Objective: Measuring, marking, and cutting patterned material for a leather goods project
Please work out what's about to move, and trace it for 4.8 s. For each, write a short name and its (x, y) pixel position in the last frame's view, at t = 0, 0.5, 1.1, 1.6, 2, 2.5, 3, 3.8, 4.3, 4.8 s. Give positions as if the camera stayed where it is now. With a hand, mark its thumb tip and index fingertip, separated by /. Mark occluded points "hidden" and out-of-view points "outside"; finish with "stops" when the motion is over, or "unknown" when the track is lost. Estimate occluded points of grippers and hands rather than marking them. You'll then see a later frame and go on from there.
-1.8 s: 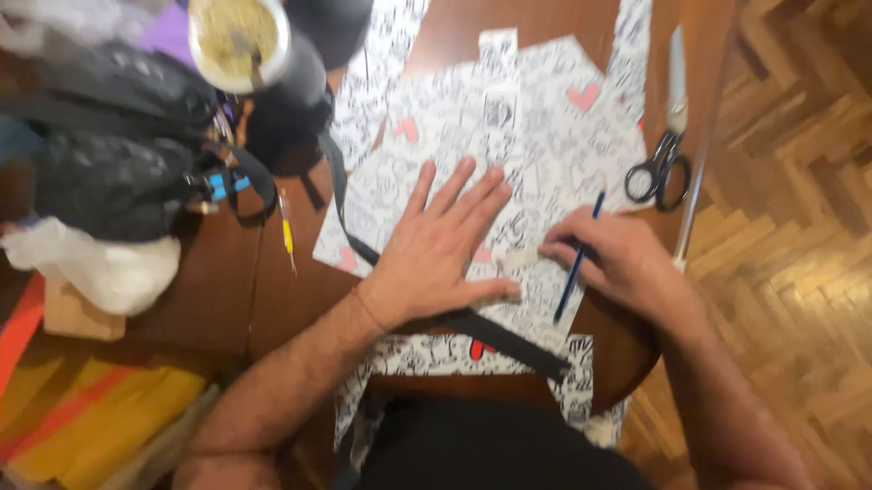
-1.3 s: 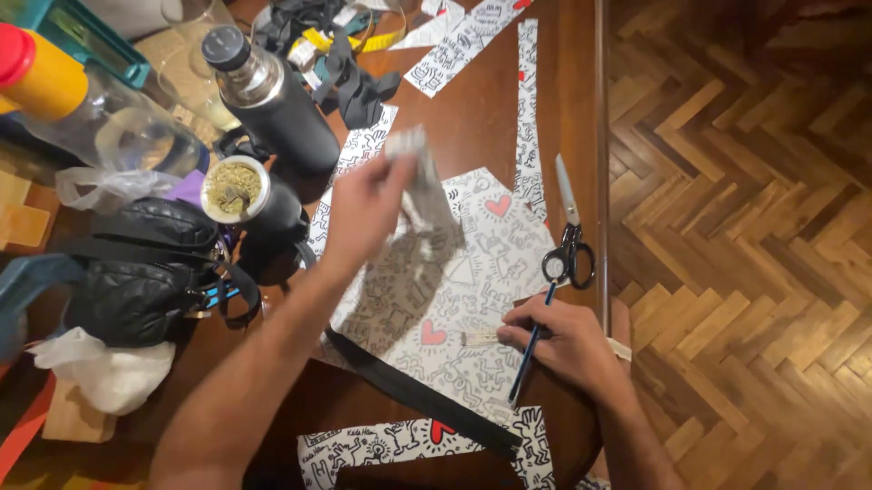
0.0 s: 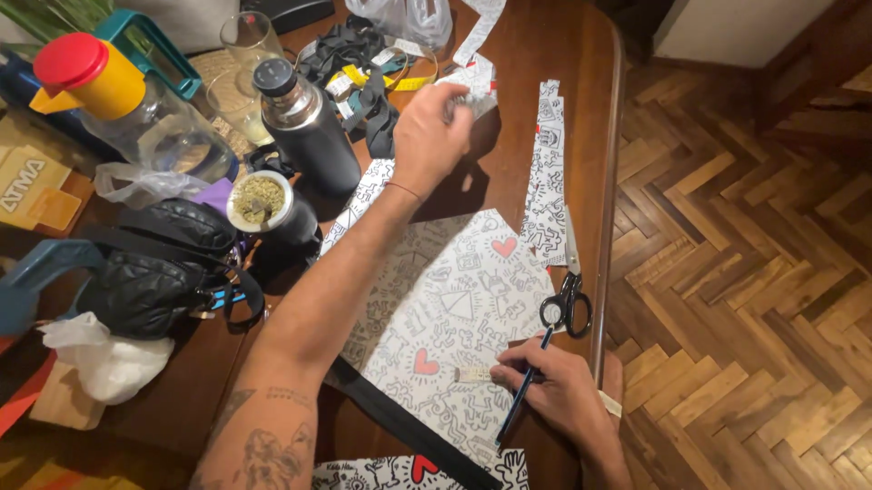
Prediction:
blue pencil: (525, 385) (523, 388) (528, 388) (533, 370) (517, 371) (520, 371) (518, 374) (519, 372) (535, 371) (534, 373)
yellow transparent ruler: (499, 377) (496, 380) (500, 379) hidden hidden hidden hidden (484, 348) (500, 356) (503, 349)
curled patterned strip with heart: (473, 90) (490, 163) (482, 175) stops
angular patterned scrap: (480, 24) (480, 24) (480, 40) (448, 374) (413, 369) (467, 350) (464, 341) (411, 339) (445, 270) hidden
left hand: (458, 109)/(466, 93) (452, 123)/(432, 120) (478, 61)/(482, 48) (417, 406)/(421, 401) (355, 386)/(361, 380) (357, 378)/(341, 365) (447, 358)/(434, 362) (349, 379)/(348, 386) (372, 257)/(375, 231) (464, 88)/(460, 73)
right hand: (494, 374)/(501, 364) (493, 377)/(500, 367) (498, 372)/(505, 365) (509, 347)/(509, 332) (492, 352)/(492, 338) (497, 346)/(497, 329) (494, 348)/(498, 333) (496, 344)/(498, 333) (512, 344)/(511, 334) (511, 346)/(513, 334)

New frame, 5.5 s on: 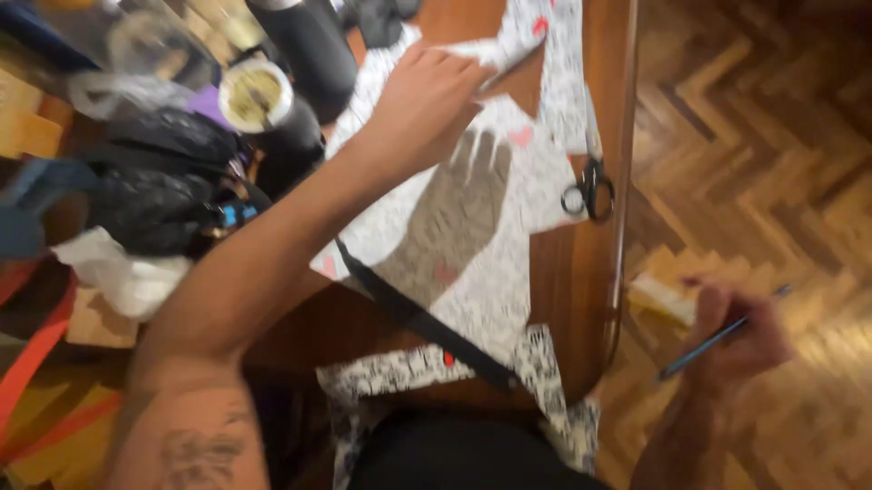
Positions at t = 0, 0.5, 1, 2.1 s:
blue pencil: (722, 333) (769, 462) outside (689, 400)
yellow transparent ruler: (664, 298) (695, 399) (718, 474) hidden
U-shaped patterned strip with heart: (439, 363) (434, 348) (452, 366) (565, 334)
left hand: (479, 105)/(480, 89) (407, 369)/(416, 356) (432, 381)/(450, 352) (456, 356)/(467, 344)

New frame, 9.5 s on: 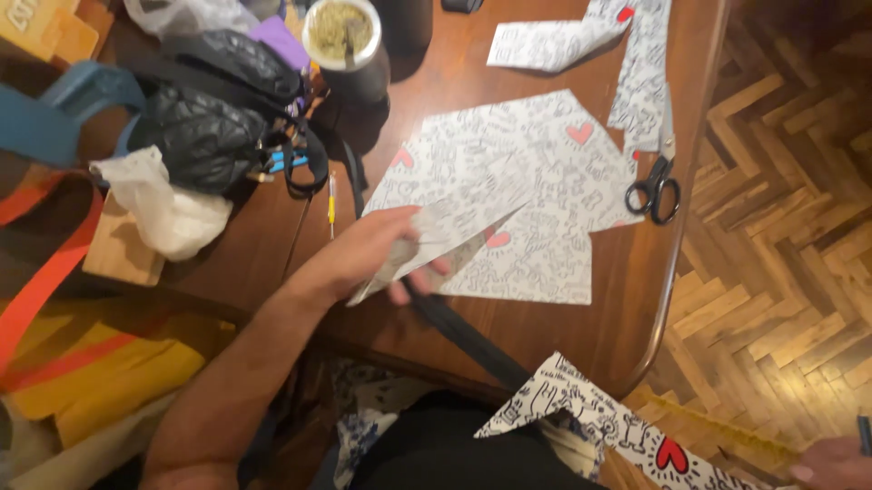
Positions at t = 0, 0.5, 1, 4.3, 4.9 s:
blue pencil: hidden (839, 425) (871, 432) (862, 430) outside
yellow transparent ruler: hidden (735, 381) (743, 398) (721, 398) (729, 407)
large patterned sheet with hearts: (518, 197) (518, 197) (518, 197) (499, 188) (468, 200)
curled patterned strip with heart: (561, 41) (561, 41) (572, 37) (213, 27) (213, 27)
U-shaped patterned strip with heart: hidden (649, 431) (670, 411) (649, 404) (670, 418)
wide black-and-white patterned strip: (443, 231) outside (258, 87) stops
left hand: (418, 231)/(440, 218) outside (552, 64)/(515, 51) (494, 171)/(487, 122) (449, 169)/(436, 130)

